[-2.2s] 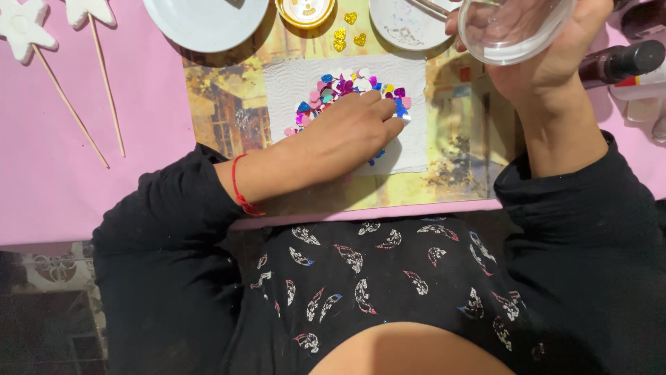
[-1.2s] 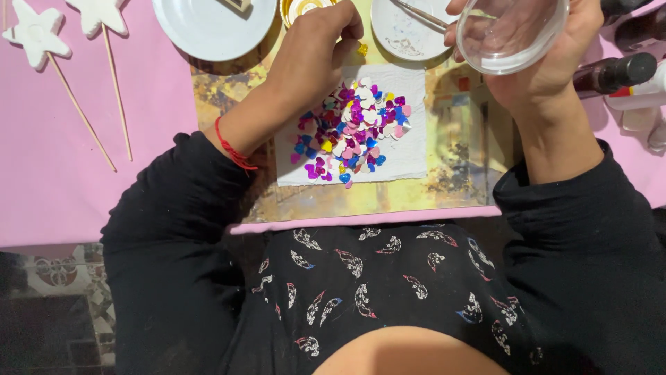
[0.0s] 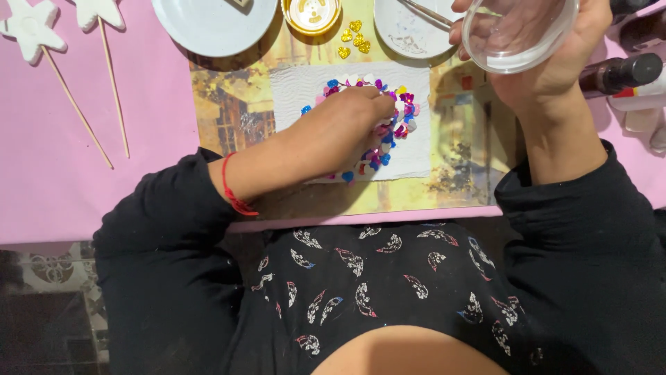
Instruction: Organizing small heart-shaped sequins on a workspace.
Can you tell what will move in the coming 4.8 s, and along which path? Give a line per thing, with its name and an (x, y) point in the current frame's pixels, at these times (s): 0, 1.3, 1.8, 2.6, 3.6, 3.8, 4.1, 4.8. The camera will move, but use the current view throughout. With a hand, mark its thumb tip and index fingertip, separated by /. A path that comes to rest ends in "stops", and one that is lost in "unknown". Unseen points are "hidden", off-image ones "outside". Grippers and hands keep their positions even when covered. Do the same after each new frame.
clear plastic jar: (518, 28) (519, 22) (474, 140) (470, 133) (473, 139) stops
white paper napkin: (352, 123) (356, 107) (355, 112) (368, 109) stops
pile of multicolored heart sequins: (362, 125) (368, 103) (364, 108) (368, 112) stops
left hand: (375, 133)/(377, 120) (352, 154)/(356, 140) (335, 209)/(359, 172) (341, 185)/(350, 166) (334, 107)/(340, 98) (343, 117)/(348, 108) (342, 103)/(343, 99) (343, 93)/(339, 94)
right hand: outside outside (505, 98)/(447, 94) (498, 89)/(437, 98) (496, 98)/(440, 104) stops

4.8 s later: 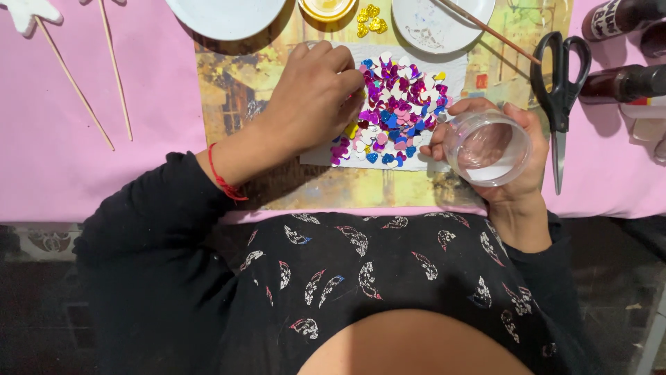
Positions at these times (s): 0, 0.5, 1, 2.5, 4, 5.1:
left hand: (356, 90)/(352, 90) (354, 97)/(353, 96) (367, 9)/(369, 2) (389, 101)/(404, 84) (396, 95)/(395, 91) (392, 81)/(380, 86)

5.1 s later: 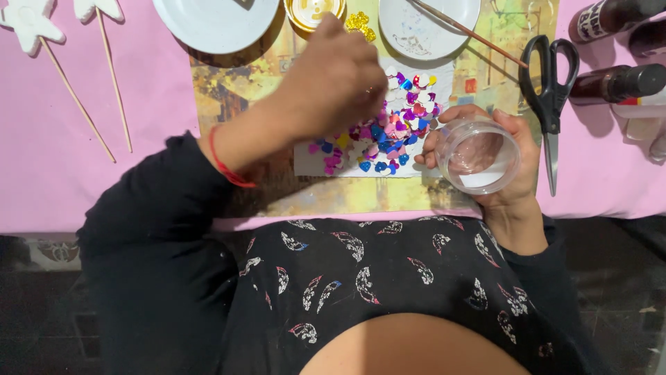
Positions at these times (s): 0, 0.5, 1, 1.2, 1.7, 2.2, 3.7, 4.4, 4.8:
left hand: (382, 89)/(370, 94) (355, 32)/(344, 37) (377, 149)/(396, 129) (371, 140)/(388, 124) (375, 126)/(373, 119) (389, 112)/(381, 107) (360, 54)/(346, 63) (348, 14)/(342, 13) (354, 44)/(347, 59)

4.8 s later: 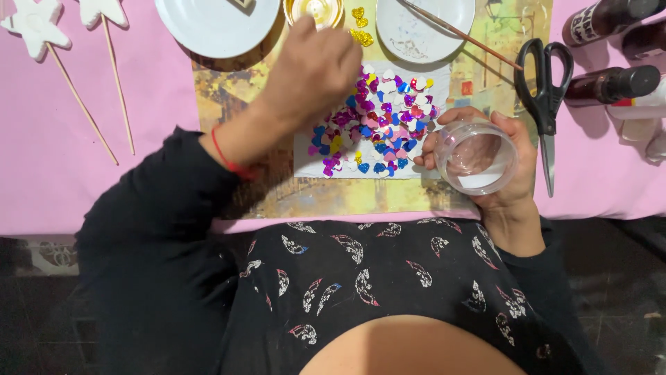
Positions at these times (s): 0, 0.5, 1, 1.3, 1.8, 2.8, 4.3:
left hand: (351, 49)/(344, 64) (366, 138)/(359, 132) (369, 153)/(376, 141) (373, 149)/(378, 141) (380, 145)/(380, 140) (378, 116)/(370, 112) (364, 140)/(365, 129)

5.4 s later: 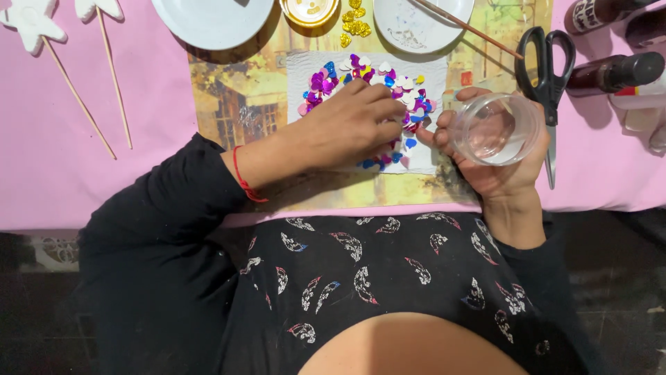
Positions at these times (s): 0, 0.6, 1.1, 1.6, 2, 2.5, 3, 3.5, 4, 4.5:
left hand: (386, 148)/(391, 130) (388, 143)/(393, 129) (393, 140)/(398, 123) (329, 136)/(334, 122) (363, 148)/(374, 122) (372, 130)/(370, 120) (376, 143)/(380, 128) (379, 122)/(380, 114) (385, 123)/(375, 121) (369, 39)/(363, 47)

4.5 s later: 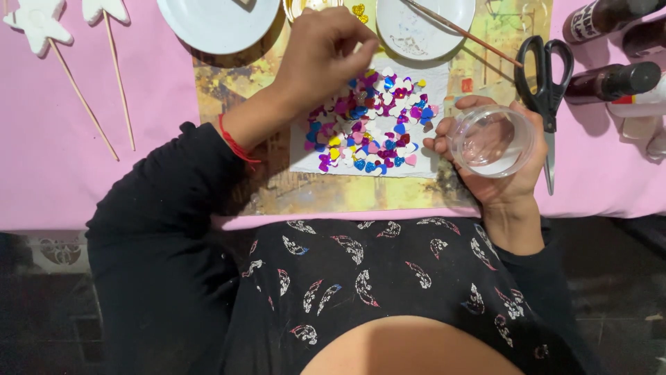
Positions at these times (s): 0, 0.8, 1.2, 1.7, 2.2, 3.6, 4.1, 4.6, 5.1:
left hand: (373, 42)/(368, 50) (362, 72)/(358, 75) (362, 87)/(359, 80) (358, 88)/(360, 84) (365, 80)/(366, 79) (365, 105)/(361, 93) (368, 109)/(366, 98) (349, 67)/(354, 69) (342, 124)/(347, 113)

